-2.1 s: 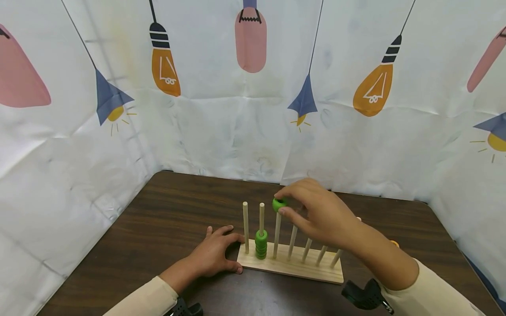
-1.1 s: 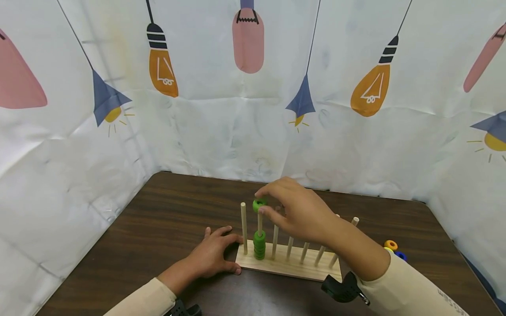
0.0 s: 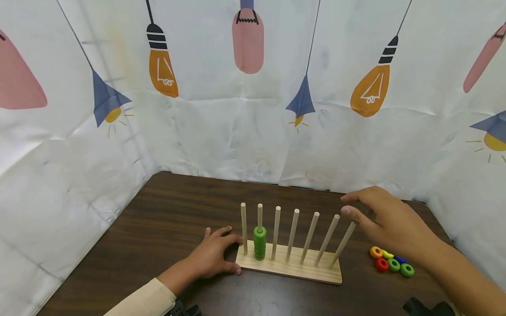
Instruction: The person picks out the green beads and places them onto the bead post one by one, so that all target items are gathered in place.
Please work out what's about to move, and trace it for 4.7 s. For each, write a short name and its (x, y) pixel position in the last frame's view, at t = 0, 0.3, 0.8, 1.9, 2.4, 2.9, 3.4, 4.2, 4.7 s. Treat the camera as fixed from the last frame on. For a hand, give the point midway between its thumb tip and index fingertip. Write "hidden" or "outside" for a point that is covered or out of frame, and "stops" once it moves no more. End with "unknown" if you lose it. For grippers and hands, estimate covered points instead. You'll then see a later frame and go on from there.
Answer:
green ring bead: (407, 269) (407, 269) (407, 269) (406, 270) (407, 273) (409, 271) (410, 254) (399, 229) (384, 222)
right hand: (337, 210) (361, 215) (386, 230) (404, 283) (404, 288) (405, 279) (404, 259) (392, 236) (378, 229)

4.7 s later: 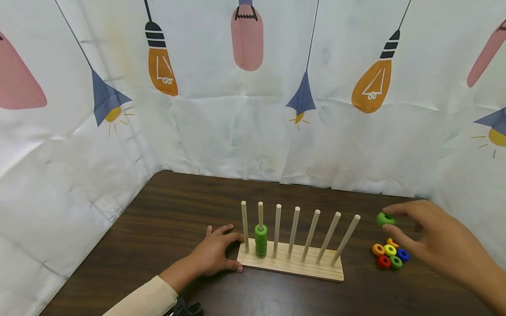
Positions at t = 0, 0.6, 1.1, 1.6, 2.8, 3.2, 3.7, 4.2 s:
green ring bead: (386, 219) (370, 214) (354, 211) (341, 210) (317, 207) (309, 207) (297, 205) (286, 205)
right hand: (380, 226) (363, 221) (345, 218) (335, 216) (310, 213) (303, 212) (290, 211) (278, 209)

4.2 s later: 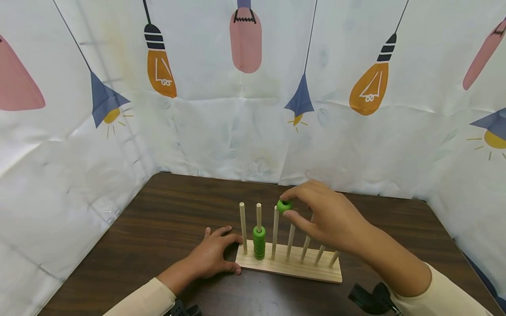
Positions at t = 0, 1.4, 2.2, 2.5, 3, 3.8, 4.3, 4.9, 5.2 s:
green ring bead: (285, 206) (259, 204) (259, 225) stops
green ring bead: (394, 264) (394, 264) (394, 264) (394, 264) (394, 264) (394, 265) (399, 271) (396, 258) (394, 247)
right hand: (276, 210) (250, 208) (332, 203) (366, 212) (389, 236) (387, 272) (391, 277) (391, 264) (388, 254)

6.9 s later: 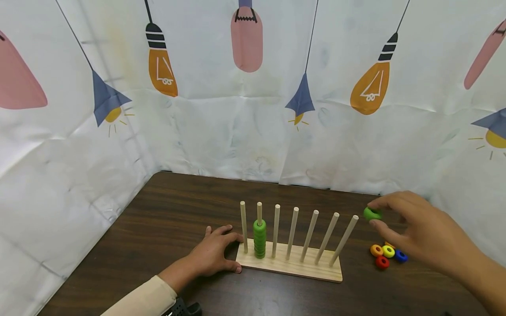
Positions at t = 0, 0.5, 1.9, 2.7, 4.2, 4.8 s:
green ring bead: (372, 214) (363, 213) (327, 210) (311, 208) (278, 203) hidden
right hand: (368, 222) (356, 218) (319, 217) (305, 214) (270, 208) unknown

